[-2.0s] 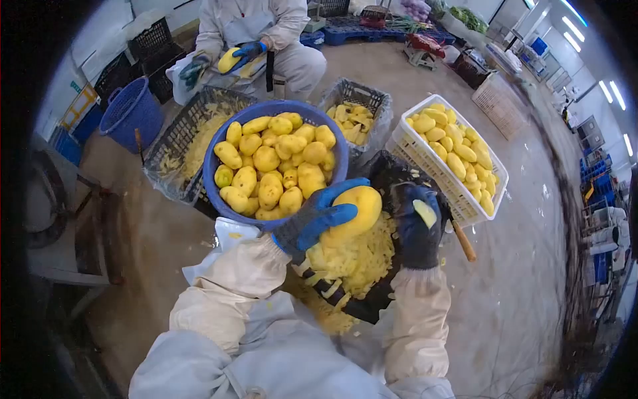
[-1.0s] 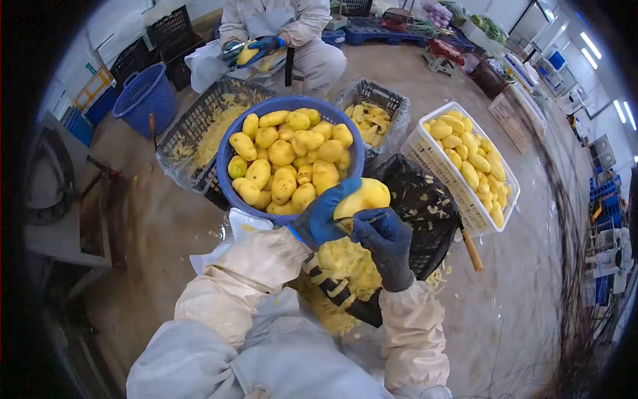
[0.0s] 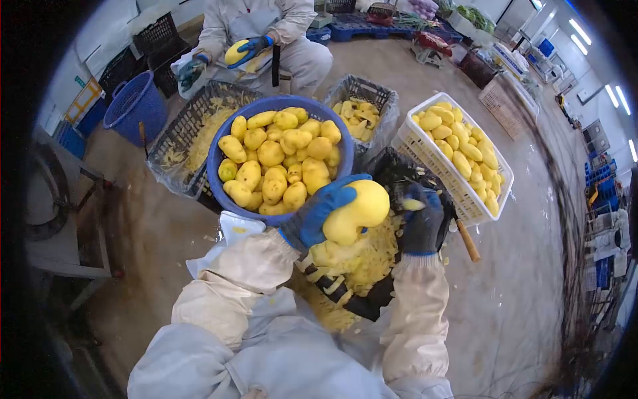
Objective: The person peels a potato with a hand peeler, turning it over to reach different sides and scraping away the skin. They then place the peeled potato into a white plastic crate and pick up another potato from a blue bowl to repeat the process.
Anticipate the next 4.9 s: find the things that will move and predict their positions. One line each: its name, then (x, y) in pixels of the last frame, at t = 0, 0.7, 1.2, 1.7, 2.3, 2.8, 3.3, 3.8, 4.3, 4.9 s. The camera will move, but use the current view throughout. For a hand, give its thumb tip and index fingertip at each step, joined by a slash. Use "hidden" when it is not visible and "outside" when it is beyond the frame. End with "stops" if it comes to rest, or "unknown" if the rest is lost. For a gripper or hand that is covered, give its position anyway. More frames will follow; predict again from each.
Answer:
large pear-shaped yellow potato: (357, 210) (345, 185) (349, 184) (357, 188) (360, 197) (356, 192) (360, 203) (351, 197) (350, 200) (347, 201)
metal hand peeler: (403, 190) (363, 194) (379, 188) (377, 195) (416, 192) (410, 182) (389, 195) (375, 201) (392, 195) (415, 190)
left hand: (354, 192)/(372, 181) (339, 171)/(351, 169) (363, 200)/(351, 169) (347, 169)/(368, 168) (346, 175)/(373, 178) (344, 176)/(365, 176) (350, 174)/(373, 173) (344, 179)/(370, 180) (343, 176)/(372, 181) (337, 180)/(361, 185)
right hand: (413, 192)/(412, 187) (378, 190)/(376, 191) (386, 193)/(387, 194) (405, 187)/(401, 191) (425, 187)/(422, 186) (416, 189)/(413, 190) (415, 189)/(411, 186) (394, 195)/(393, 193) (402, 194)/(403, 192) (419, 192)/(419, 191)

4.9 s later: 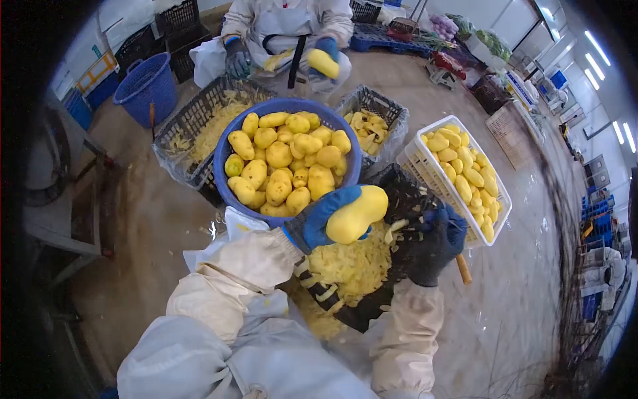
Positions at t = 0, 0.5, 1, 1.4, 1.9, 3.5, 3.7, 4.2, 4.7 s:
large pear-shaped yellow potato: (357, 213) (356, 210) (363, 222) (372, 233) (376, 217) (369, 225) (361, 212) (370, 225) (359, 207)
metal hand peeler: (423, 210) (398, 203) (412, 210) (424, 212) (397, 211) (415, 207) (366, 227) (416, 210) (402, 215)
left hand: (350, 192)/(372, 199) (345, 185)/(370, 192) (360, 201)/(386, 203) (374, 226)/(390, 203) (373, 204)/(390, 200) (367, 221)/(386, 207) (357, 196)/(375, 199) (373, 225)/(390, 214) (353, 186)/(371, 190)
right hand: (426, 213)/(426, 212) (408, 210)/(407, 209) (419, 213)/(414, 212) (430, 212)/(419, 215) (416, 211)/(407, 209) (423, 211)/(420, 211) (380, 226)/(379, 226) (426, 210)/(421, 213) (411, 215)/(408, 217)

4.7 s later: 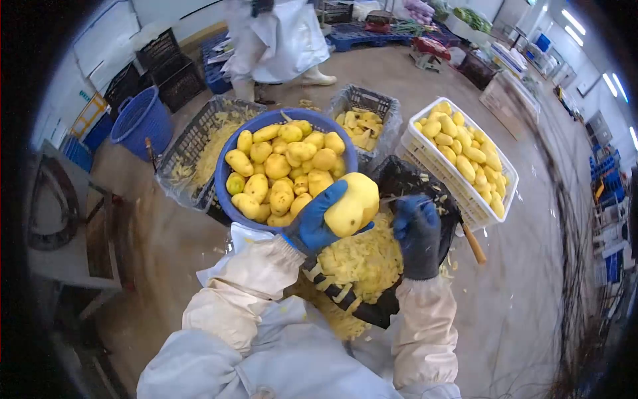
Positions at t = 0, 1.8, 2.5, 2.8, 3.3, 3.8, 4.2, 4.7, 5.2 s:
large pear-shaped yellow potato: (352, 203) (354, 202) (362, 223) (369, 228) (366, 220) (368, 224) (368, 219) (389, 201) (442, 178)
metal hand peeler: (396, 204) (372, 201) (411, 193) (425, 198) (393, 206) (418, 198) (423, 199) (413, 187) (436, 172)
left hand: (341, 184)/(362, 185) (348, 189)/(363, 182) (351, 198)/(377, 206) (363, 208)/(384, 199) (356, 193)/(380, 195) (354, 199)/(385, 211) (361, 197)/(379, 197) (383, 180)/(395, 180) (447, 169)/(442, 167)
right hand: (405, 203)/(402, 205) (386, 206)/(389, 204) (412, 199)/(412, 197) (425, 202)/(424, 199) (407, 203)/(400, 205) (433, 200)/(425, 200) (427, 201)/(423, 202) (422, 194)/(422, 186) (447, 169)/(443, 170)

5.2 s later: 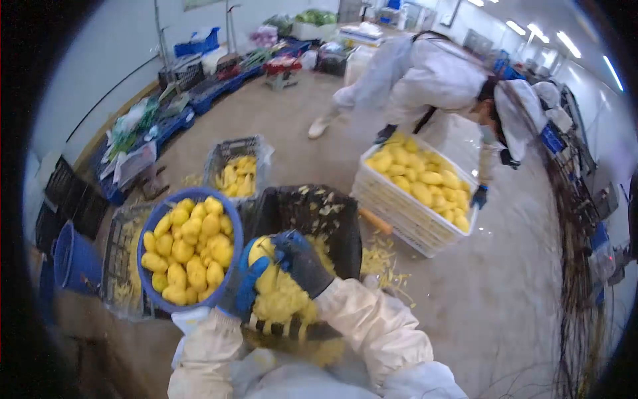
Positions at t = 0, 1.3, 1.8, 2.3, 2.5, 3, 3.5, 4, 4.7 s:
large pear-shaped yellow potato: (263, 261) (231, 302) (225, 310) (213, 329) (195, 331) (217, 341) (352, 306) (506, 280) (540, 259)
metal hand peeler: (267, 245) (268, 279) (266, 287) (297, 241) (255, 297) (308, 246) (347, 270) (465, 266) (448, 253)
left hand: (261, 254)/(272, 237) (263, 303)/(258, 253) (277, 310)/(259, 259) (261, 311)/(265, 268) (241, 291)/(260, 276) (243, 302)/(269, 268) (312, 253)/(336, 252) (469, 241)/(472, 248) (417, 232)/(427, 229)
right hand: (284, 234)/(278, 237) (275, 267)/(277, 269) (268, 274)/(272, 275) (300, 246)/(300, 245) (265, 279)/(267, 280) (307, 249)/(309, 246) (355, 263)/(357, 263) (468, 274)/(466, 265) (454, 255)/(454, 249)

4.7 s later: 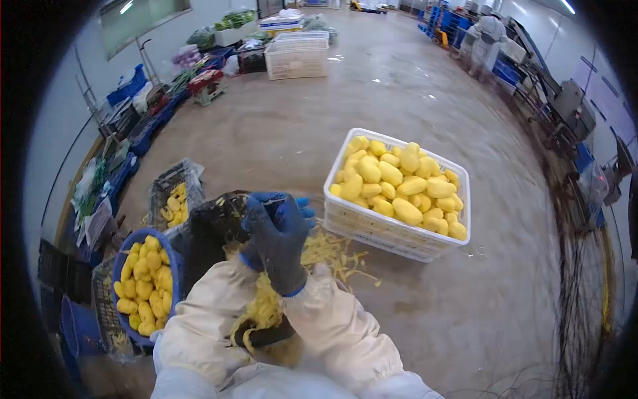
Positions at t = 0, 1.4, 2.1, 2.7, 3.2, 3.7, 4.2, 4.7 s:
metal hand peeler: (244, 203) hidden hidden (149, 287) (147, 288) (147, 309) (150, 269) (151, 277)
oblong yellow potato with dark spots: hidden hidden (128, 263) (145, 284) (138, 290) (134, 287) (137, 298) (130, 293)
left hand: (281, 206)/(298, 201) (167, 289)/(158, 283) (129, 262)/(135, 253) (139, 278)/(153, 267) (137, 289)/(145, 273) (130, 281)/(138, 268) (131, 285)/(143, 270) (130, 286)/(136, 272)
right hand: (250, 202)/(255, 198) (181, 235)/(179, 235) (182, 244)/(187, 240) (149, 291)/(151, 290) (149, 282)/(150, 280) (147, 300)/(147, 296) (153, 262)/(154, 262) (152, 272)/(154, 272)

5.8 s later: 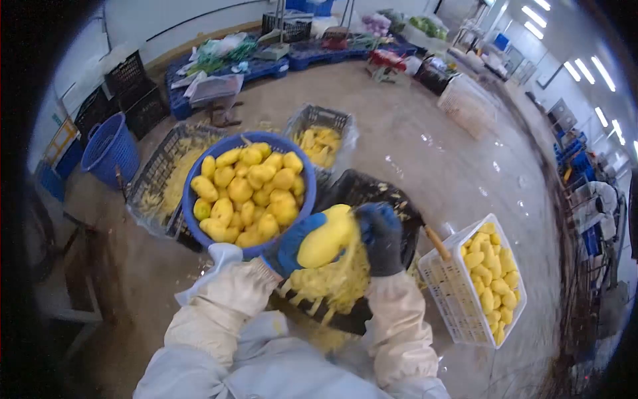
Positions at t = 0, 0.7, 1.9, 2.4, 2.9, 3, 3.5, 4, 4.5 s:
metal hand peeler: (357, 214) (374, 207) (318, 241) (317, 233) (330, 224) (363, 208) (365, 211) (373, 214) (372, 207)
oblong yellow potato with dark spots: (327, 236) (327, 245) (317, 220) (316, 227) (314, 233) (323, 242) (328, 243) (336, 243) (334, 236)
left hand: (324, 219)/(342, 216) (323, 223)/(346, 221) (313, 201)/(329, 208) (321, 214)/(338, 216) (317, 220)/(330, 215) (321, 217)/(340, 226) (334, 236)/(340, 211) (339, 261)/(341, 207) (341, 255)/(337, 204)
right hand: (362, 212)/(360, 215) (374, 212)/(372, 209) (326, 236)/(326, 235) (334, 226)/(333, 226) (337, 224)/(335, 227) (367, 208)/(366, 212) (367, 212)/(366, 213) (374, 214)/(369, 212) (381, 209)/(373, 210)

